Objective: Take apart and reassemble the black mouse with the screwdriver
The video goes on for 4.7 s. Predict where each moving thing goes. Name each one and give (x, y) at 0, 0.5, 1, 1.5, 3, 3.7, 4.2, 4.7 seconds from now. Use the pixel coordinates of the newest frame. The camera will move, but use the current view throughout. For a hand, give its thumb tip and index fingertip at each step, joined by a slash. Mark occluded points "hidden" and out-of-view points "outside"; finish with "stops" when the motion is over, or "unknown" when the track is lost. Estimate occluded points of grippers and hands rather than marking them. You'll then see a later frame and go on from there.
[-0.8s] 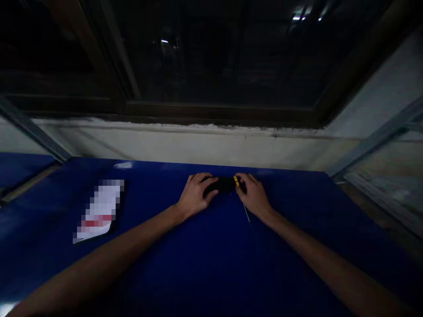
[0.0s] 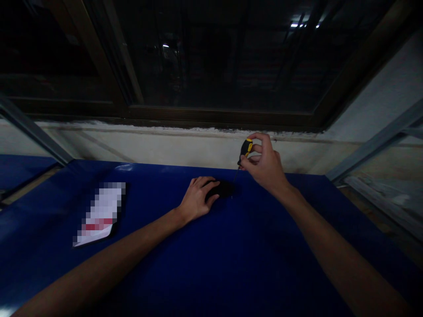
yellow and black screwdriver: (243, 156) (240, 162) (242, 165) (242, 164) (241, 164) (249, 171) (244, 200) (245, 202)
right hand: (241, 158)/(247, 137) (239, 166)/(241, 146) (242, 160)/(238, 150) (243, 157)/(238, 149) (243, 158)/(236, 148) (247, 156)/(242, 146) (238, 181)/(236, 178) (223, 198)/(219, 182)

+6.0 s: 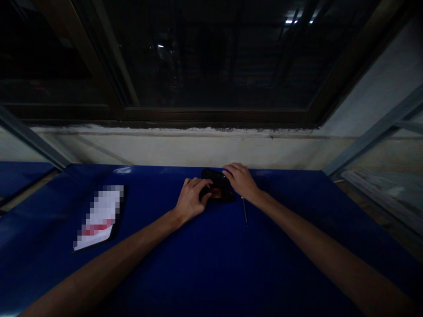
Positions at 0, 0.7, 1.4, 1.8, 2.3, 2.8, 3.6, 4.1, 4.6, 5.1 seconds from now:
green and orange circuit board: (215, 192) (220, 184) (220, 185) (222, 186) (218, 183) (218, 183) (219, 184) (221, 185) (215, 188) (215, 195)
left hand: (210, 193)/(213, 185) (213, 191)/(213, 177) (212, 193)/(214, 177) (214, 193)/(213, 178) (212, 191)/(212, 177) (212, 191)/(212, 175) (212, 192)/(212, 175) (215, 197)/(215, 180) (208, 192)/(208, 184) (207, 195)/(209, 188)
right hand: (224, 172)/(220, 173) (227, 190)/(224, 175) (226, 192)/(226, 178) (230, 187)/(232, 198) (226, 191)/(224, 177) (226, 191)/(225, 177) (227, 192)/(225, 178) (229, 189)/(227, 194) (233, 184)/(227, 185) (233, 185)/(227, 187)

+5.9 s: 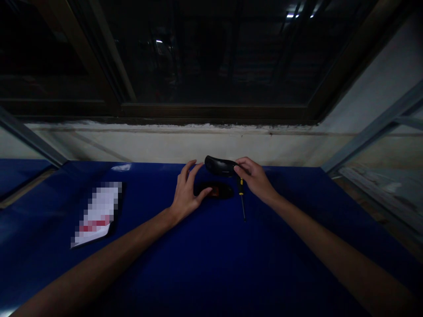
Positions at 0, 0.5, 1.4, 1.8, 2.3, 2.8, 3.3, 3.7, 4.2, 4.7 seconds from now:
black mouse top shell: (221, 166) (217, 180) (216, 189) (215, 189) (214, 189) (216, 187) hidden hidden hidden hidden
left hand: (211, 188)/(202, 164) (211, 189)/(208, 169) (212, 200)/(211, 171) (213, 200)/(212, 173) (212, 200)/(213, 174) (212, 198)/(211, 173) (216, 198)/(218, 179) (211, 193)/(216, 180) stops
right hand: (234, 167)/(234, 167) (226, 185)/(222, 166) (221, 199)/(212, 181) (222, 198)/(213, 181) (220, 199)/(212, 181) (227, 197)/(215, 178) (225, 182)/(217, 178) (228, 194)/(228, 191) (227, 192)/(228, 193) (229, 192)/(229, 190)

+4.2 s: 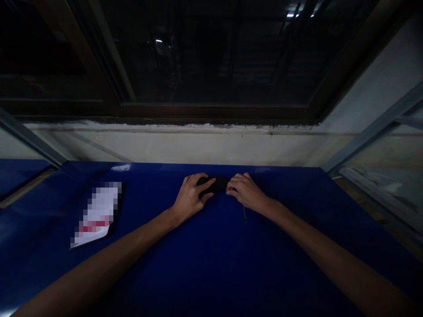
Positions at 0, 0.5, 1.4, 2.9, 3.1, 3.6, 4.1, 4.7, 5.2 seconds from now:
yellow and black screwdriver: (245, 212) (245, 212) (245, 212) (238, 155) (235, 158) (232, 162) (234, 161) stops
right hand: (228, 192)/(229, 194) (229, 192)/(229, 190) (232, 178)/(225, 181) (238, 151)/(235, 136) (234, 160)/(231, 145) (235, 158)/(226, 145) (235, 155)/(226, 143) stops

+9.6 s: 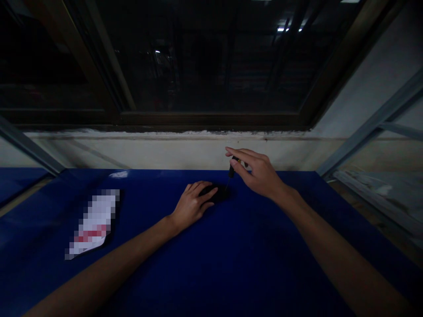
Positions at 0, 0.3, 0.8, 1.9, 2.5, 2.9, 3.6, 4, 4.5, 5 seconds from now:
yellow and black screwdriver: (232, 168) (231, 168) (231, 169) (237, 197) (239, 218) stops
black mouse base: (214, 192) (214, 192) (214, 192) (216, 191) (213, 198) stops
left hand: (213, 203)/(220, 189) (212, 202)/(219, 189) (213, 202)/(220, 189) (210, 201)/(215, 188) (206, 190)/(210, 185) (205, 192)/(209, 187) (206, 192)/(210, 188) (207, 192)/(210, 188) (211, 204)/(210, 183) (213, 202)/(209, 177)
right hand: (233, 162)/(224, 150) (232, 164)/(223, 153) (231, 165)/(225, 153) (231, 182)/(229, 178) (220, 201)/(216, 183) (220, 201)/(216, 183) (220, 201)/(216, 183) (221, 200)/(216, 183) (218, 201)/(213, 184) (220, 190)/(213, 177)

